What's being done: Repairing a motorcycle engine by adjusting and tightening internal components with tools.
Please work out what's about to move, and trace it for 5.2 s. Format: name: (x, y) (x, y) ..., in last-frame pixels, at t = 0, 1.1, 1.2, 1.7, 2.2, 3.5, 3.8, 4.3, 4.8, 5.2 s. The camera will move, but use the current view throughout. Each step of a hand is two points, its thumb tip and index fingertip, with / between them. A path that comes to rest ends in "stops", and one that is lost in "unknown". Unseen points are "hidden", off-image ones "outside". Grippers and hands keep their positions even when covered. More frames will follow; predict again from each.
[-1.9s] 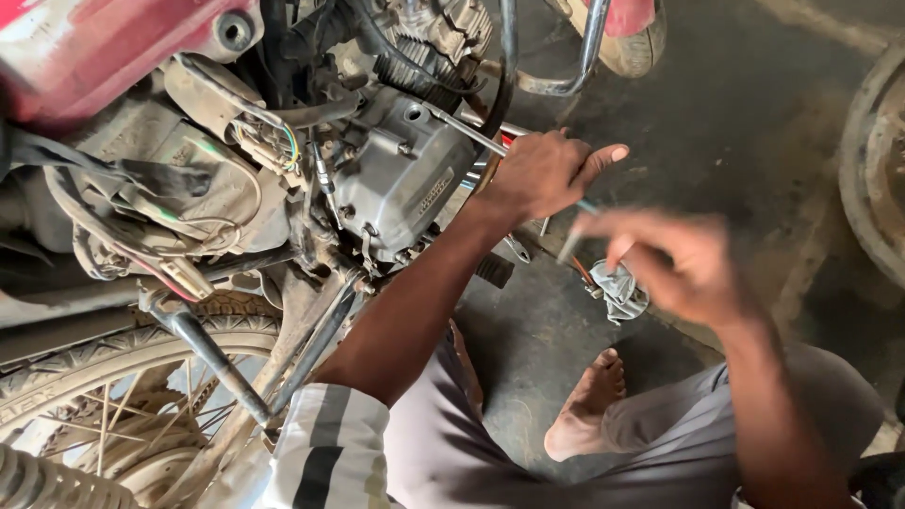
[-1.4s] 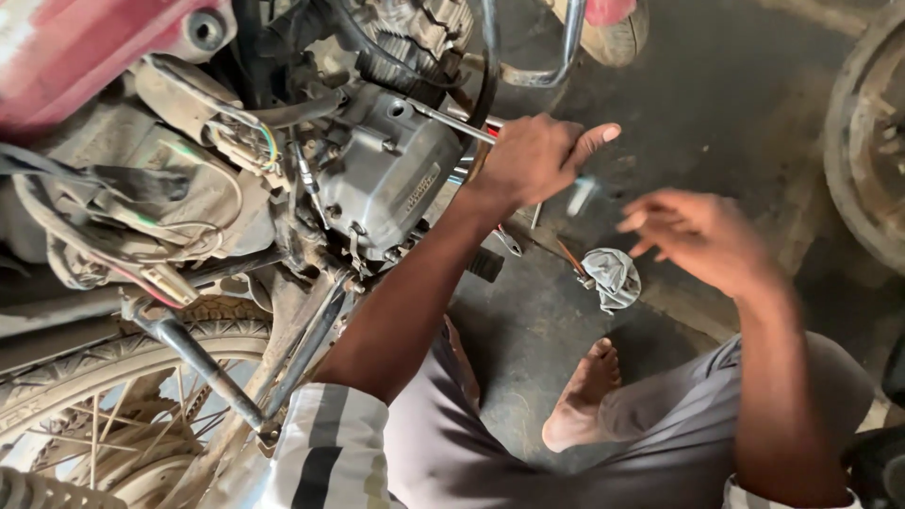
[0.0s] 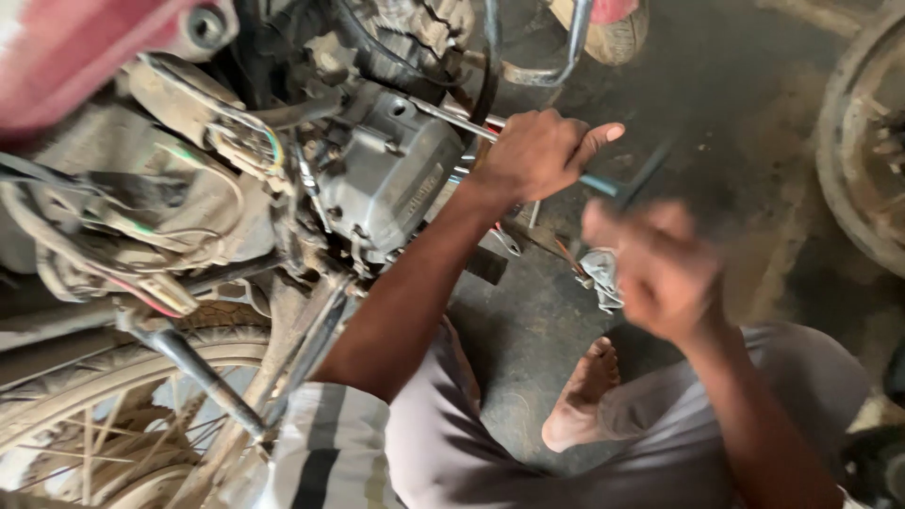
teal T-handle socket wrench: (542, 158) (562, 160) (557, 170) (553, 167) (554, 171) (549, 166) (565, 179) (581, 176) (580, 182) (582, 185)
left hand: (616, 137)/(565, 161) (622, 147)/(587, 153) (623, 145)/(581, 155) (625, 142)/(585, 163) (625, 146)/(583, 167) (624, 161)/(593, 170) (634, 179)/(607, 185) (439, 102)/(433, 72) (426, 83)/(424, 78) (444, 91)/(441, 81)
right hand: (630, 221)/(618, 192) (643, 261)/(620, 239) (668, 251)/(667, 240) (653, 248)/(663, 225) (692, 211)/(717, 154) (624, 269)/(651, 193) (614, 238)/(632, 191) (647, 226)/(648, 201) stops

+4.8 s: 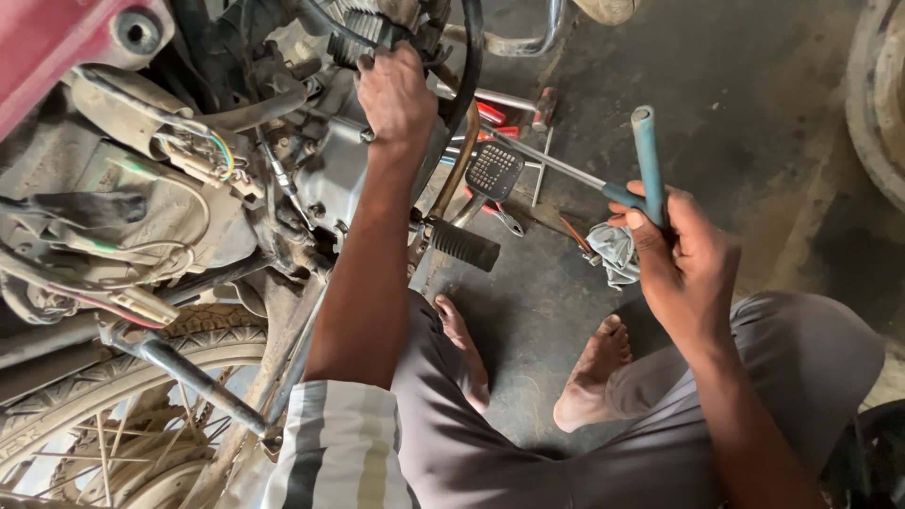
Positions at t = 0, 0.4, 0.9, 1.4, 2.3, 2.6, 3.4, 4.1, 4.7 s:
teal T-handle socket wrench: (563, 168) (565, 172) (572, 177) (576, 179) (578, 186) (578, 188) (685, 165) (707, 159) (684, 169)
long steel engine bolts: hidden hidden hidden (444, 90) hidden hidden hidden (555, 235) (552, 224)
left hand: (409, 68)/(406, 64) (428, 76)/(424, 65) (416, 87)/(422, 80) (422, 88)/(442, 76) (361, 115)/(354, 100) (378, 128)/(373, 113) (572, 240)/(573, 233) (553, 278)/(557, 276) (575, 278)/(575, 279)
right hand: (632, 212)/(633, 187) (628, 212)/(633, 188) (631, 210)/(637, 188) (637, 211)/(639, 187) (631, 215)/(637, 189) (630, 216)/(636, 191) (747, 180)/(742, 174) (782, 182)/(782, 167) (743, 184)/(749, 177)

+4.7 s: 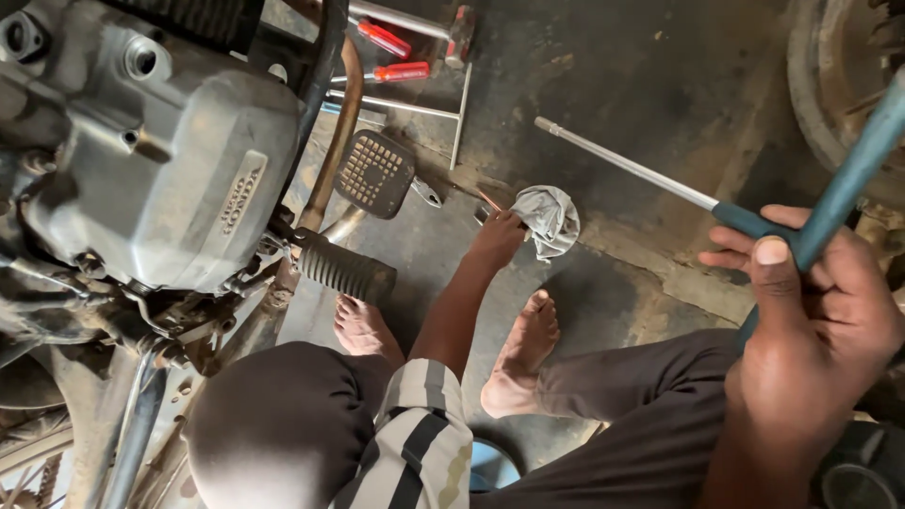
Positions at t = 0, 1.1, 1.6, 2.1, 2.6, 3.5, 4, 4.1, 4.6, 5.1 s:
teal T-handle socket wrench: (672, 185) (695, 231) (614, 230) (528, 207) (517, 197) (534, 172) (549, 158) (548, 155) (502, 169) (475, 184)
long steel engine bolts: (484, 215) (537, 291) stops
left hand: (518, 239)/(518, 238) (553, 297)/(556, 283) (434, 221)/(425, 196) (364, 84)/(355, 63) (350, 96)/(344, 96) (306, 27)/(309, 29) (328, 51)/(323, 45) (329, 55)/(321, 48) (332, 100)/(325, 68) (326, 93)/(313, 71)
right hand: (766, 228)/(772, 208) (792, 303)/(798, 259) (710, 272)/(720, 251) (616, 223)/(599, 206) (611, 210)/(589, 191) (639, 194)/(611, 177) (646, 189)/(626, 170) (651, 186)/(626, 171) (597, 182)/(574, 169) (558, 188)/(536, 176)

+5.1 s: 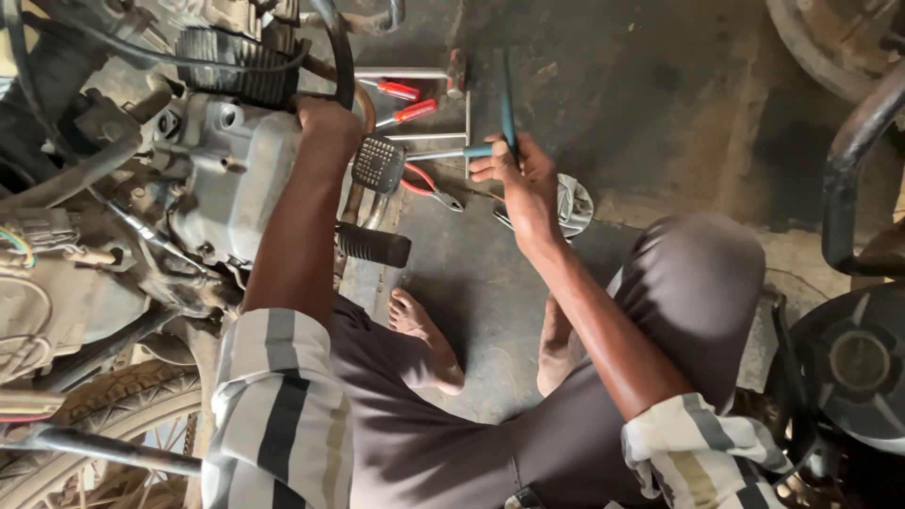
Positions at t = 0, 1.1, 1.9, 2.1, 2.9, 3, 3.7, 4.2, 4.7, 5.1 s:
teal T-handle socket wrench: (438, 156) (450, 173) (441, 164) (440, 168) (441, 181) (440, 187) (429, 195) (442, 186) (427, 202) (445, 191)
left hand: (350, 133)/(340, 121) (372, 163)/(362, 149) (397, 68)/(382, 56) (405, 65)/(388, 51) (516, 94)/(524, 134) (505, 102)/(511, 142) (451, 202)/(454, 167) (453, 197)/(455, 200) (455, 193)/(458, 200) (460, 192)/(461, 192)
right hand: (496, 143)/(487, 144) (508, 176)/(493, 182) (489, 170)/(484, 174) (471, 182)/(491, 175) (489, 213)/(499, 208) (486, 204)/(498, 200) (482, 177)/(489, 175) (508, 188)/(516, 171) (509, 188)/(496, 155) (546, 188)/(545, 198)

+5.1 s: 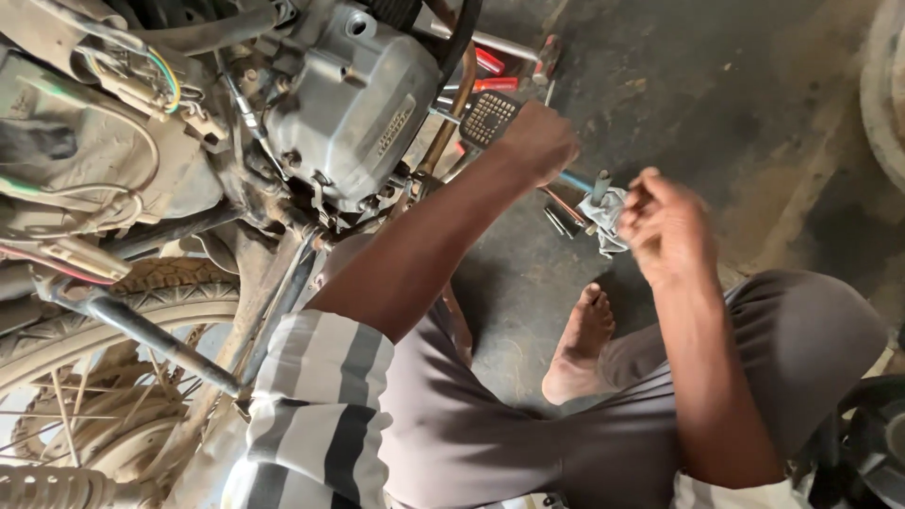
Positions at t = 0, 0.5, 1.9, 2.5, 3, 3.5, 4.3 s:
left hand: (550, 163)/(549, 164) (548, 168)/(547, 167) (546, 167)/(549, 160) (549, 170)/(553, 161) (560, 191)/(555, 173) (551, 170)/(552, 166) (547, 169)/(548, 162)
right hand: (653, 173)/(646, 184) (602, 187)/(586, 191) (581, 204)/(580, 194) (608, 194)/(587, 205) (567, 222)/(551, 188) (616, 193)/(622, 159) (607, 192)/(595, 192)

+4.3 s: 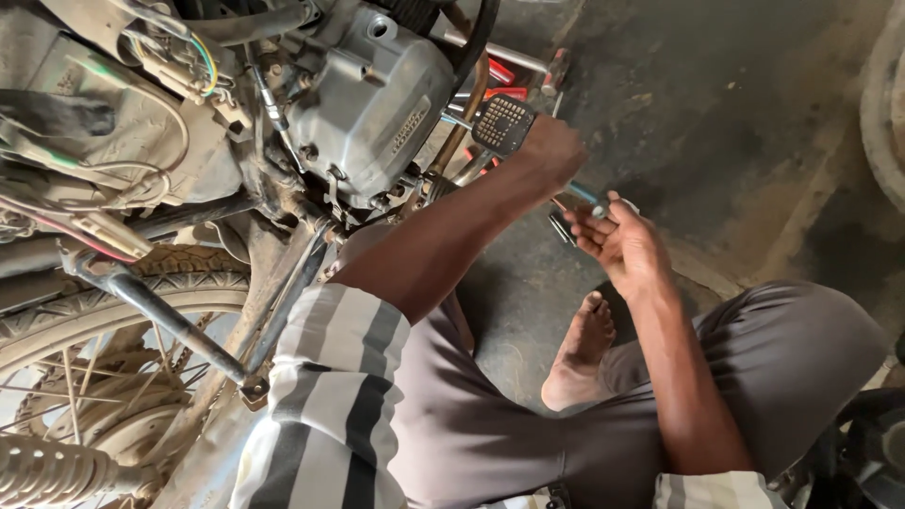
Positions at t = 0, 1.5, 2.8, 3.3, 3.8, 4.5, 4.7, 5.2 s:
teal T-handle socket wrench: (537, 167) (536, 171) (528, 165) (530, 168) (525, 161) (526, 177) (527, 178) (528, 184)
left hand: (555, 174)/(556, 167) (556, 168)/(557, 169) (542, 167)/(542, 160) (539, 167)/(543, 151) (547, 187)/(558, 186) (529, 185)/(545, 182) (526, 186)/(542, 183) (542, 181)/(545, 179)
right hand: (614, 198)/(603, 197) (631, 194)/(633, 174) (603, 222)/(602, 195) (605, 224)/(594, 225) (600, 203)/(603, 176) (607, 238)/(595, 232) (607, 224)/(592, 225) (589, 279)/(592, 263)

